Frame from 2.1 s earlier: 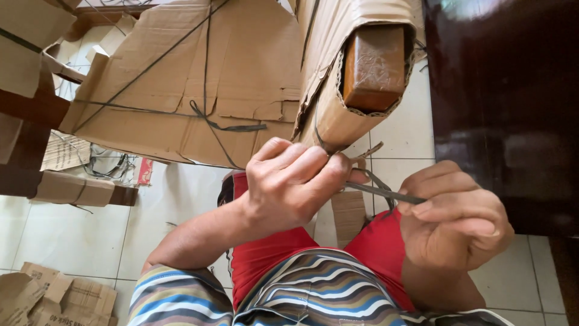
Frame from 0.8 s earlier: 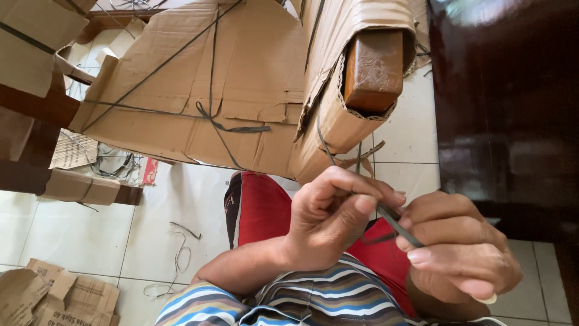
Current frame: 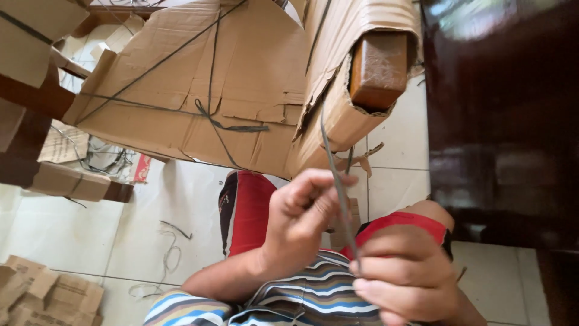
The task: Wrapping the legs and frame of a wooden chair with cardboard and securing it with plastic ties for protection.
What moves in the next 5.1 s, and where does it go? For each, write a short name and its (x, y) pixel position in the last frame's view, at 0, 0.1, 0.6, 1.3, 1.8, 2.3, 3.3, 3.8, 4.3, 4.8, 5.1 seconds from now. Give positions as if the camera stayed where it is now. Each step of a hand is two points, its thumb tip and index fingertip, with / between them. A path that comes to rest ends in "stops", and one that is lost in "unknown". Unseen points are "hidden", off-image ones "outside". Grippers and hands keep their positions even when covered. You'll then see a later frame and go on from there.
dark grey plastic tie: (338, 186) (330, 187) (329, 182) (323, 159) (321, 155) (332, 174) (346, 132) (340, 134) (336, 143) (340, 137) (354, 149)
left hand: (337, 190)/(348, 181) (322, 179)/(335, 173) (331, 178)/(344, 197) (331, 185)/(320, 206) (324, 177)/(323, 167) (332, 193)/(332, 179) (268, 129)/(275, 133) (263, 103)/(265, 122) (297, 152)/(294, 168) (319, 140)/(312, 146) (338, 144)/(314, 158)
right hand: (392, 319)/(360, 289) (367, 321)/(346, 293) (377, 290)/(359, 275) (338, 173)/(336, 166) (344, 187)/(342, 176) (360, 174)/(351, 160) (479, 153)/(455, 157) (508, 69)/(467, 101) (377, 169)/(372, 159) (372, 169)/(361, 162) (373, 160)/(360, 154)

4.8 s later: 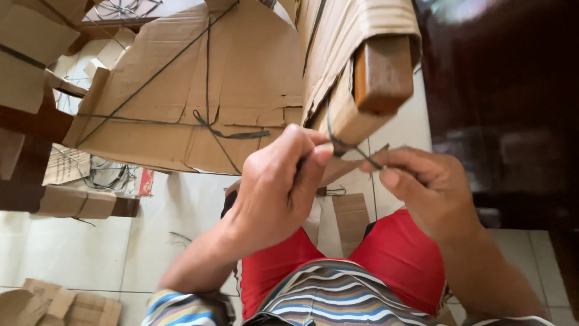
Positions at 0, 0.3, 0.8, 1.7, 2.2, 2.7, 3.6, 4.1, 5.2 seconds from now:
dark grey plastic tie: (344, 147) (352, 170) (347, 153) (347, 176) (337, 172) (332, 177) (338, 169) (324, 178) (312, 173)
left hand: (324, 157)/(317, 162) (343, 154)/(320, 172) (327, 145)/(320, 141) (352, 186)/(347, 184) (331, 181)/(339, 183) (328, 181)/(310, 154) (296, 184)/(300, 203) (307, 226)/(293, 205) outside
right hand: (379, 175)/(367, 168) (380, 167)/(366, 160) (420, 152)/(400, 142) (368, 217)/(336, 162) (416, 188)/(349, 132) (354, 177)/(343, 160) (408, 140)/(406, 124) (429, 173)/(421, 166) outside

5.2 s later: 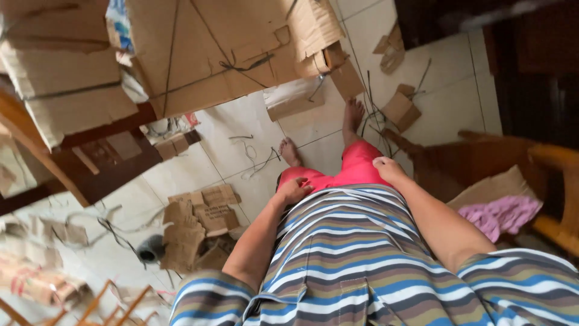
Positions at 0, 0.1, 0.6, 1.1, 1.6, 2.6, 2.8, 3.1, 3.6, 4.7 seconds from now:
dark grey plastic tie: (371, 101) (371, 101) (371, 101) (371, 101) (368, 103) (370, 86) (342, 92) (306, 121) (290, 119) (288, 110)
left hand: (313, 188)/(307, 180) (303, 195)/(300, 187) (280, 211)/(278, 209) (268, 138)/(269, 134) (277, 66)/(271, 61) (276, 79)/(274, 74) (279, 92)/(277, 91) (303, 108)/(304, 102) (289, 116)/(290, 110) (286, 62)/(287, 61)
right hand: (372, 161)/(373, 161) (361, 171)/(361, 170) (335, 196)/(337, 193) (359, 165)/(358, 166) (376, 115)/(379, 109) (379, 95)/(376, 97) (355, 99)/(352, 103) (311, 122)/(311, 123) (304, 117)/(293, 114) (288, 115)/(283, 115)

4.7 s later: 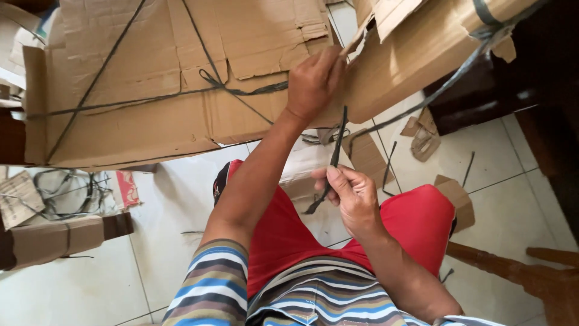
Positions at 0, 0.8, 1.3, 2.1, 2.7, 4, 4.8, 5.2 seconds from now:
dark grey plastic tie: (335, 158) (324, 101) (321, 104) (331, 101) (341, 120) (340, 87) (370, 75) (358, 63)
left hand: (342, 56)/(343, 55) (332, 49)/(331, 48) (327, 57)/(328, 52) (340, 51)/(335, 44) (382, 33)/(375, 4) (343, 23)/outside (352, 16)/outside (333, 90)/(319, 67)
right hand: (331, 170)/(314, 174) (331, 67)/(315, 66) (334, 58)/(321, 57) (336, 78)/(317, 80) (346, 96)/(329, 100) (345, 45)/(330, 42) (369, 23)/(359, 24) (368, 16)/(363, 18)

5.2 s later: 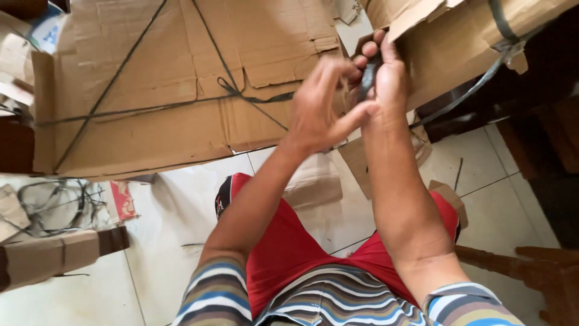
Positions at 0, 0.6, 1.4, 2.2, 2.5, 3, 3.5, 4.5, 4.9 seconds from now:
dark grey plastic tie: (370, 74) (384, 59) (406, 132) (384, 135) (396, 1) (403, 47) (426, 89) (465, 85) (436, 111)
left hand: (371, 98)/(354, 77) (382, 63)/(375, 70) (399, 82)/(391, 56) (382, 101)/(359, 85) (385, 103)/(359, 88) (372, 99)/(336, 85) (395, 111)/(372, 84) (417, 112)/(413, 115) (423, 115)/(416, 118)
right hand: (385, 32)/(380, 34) (386, 103)/(368, 79) (414, 143)/(416, 127) (424, 18)/(384, 18) outside (458, 45)/(452, 47) (462, 88)/(447, 90) (493, 92)/(482, 94) (470, 129)/(463, 132)

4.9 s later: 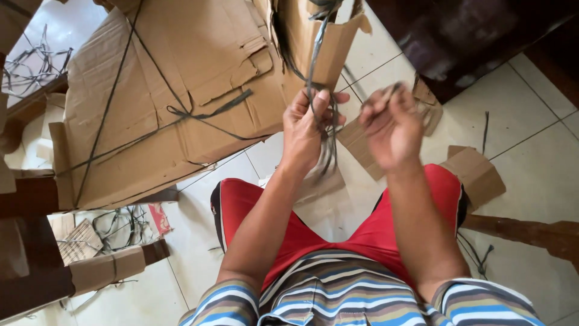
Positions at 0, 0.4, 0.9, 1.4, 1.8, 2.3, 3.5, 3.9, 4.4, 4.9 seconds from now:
dark grey plastic tie: (348, 83) (337, 102) (332, 102) (326, 90) (322, 113) (326, 116) (324, 101) (318, 98) (324, 90) (334, 96)
left hand: (325, 92)/(325, 97) (333, 102)/(331, 106) (338, 107)/(336, 113) (327, 107)/(327, 107) (311, 93)/(317, 104) (316, 92)/(317, 103) (309, 97)/(312, 88) (317, 102)/(324, 91) stops
right hand: (399, 91)/(393, 96) (374, 121)/(371, 125) (436, 86)/(424, 80) (339, 95)/(336, 103) (338, 134)/(337, 141) (348, 128)/(340, 137) (336, 91)/(321, 89) (324, 84)/(323, 88) (355, 81)/(348, 79) (380, 73)/(375, 82)

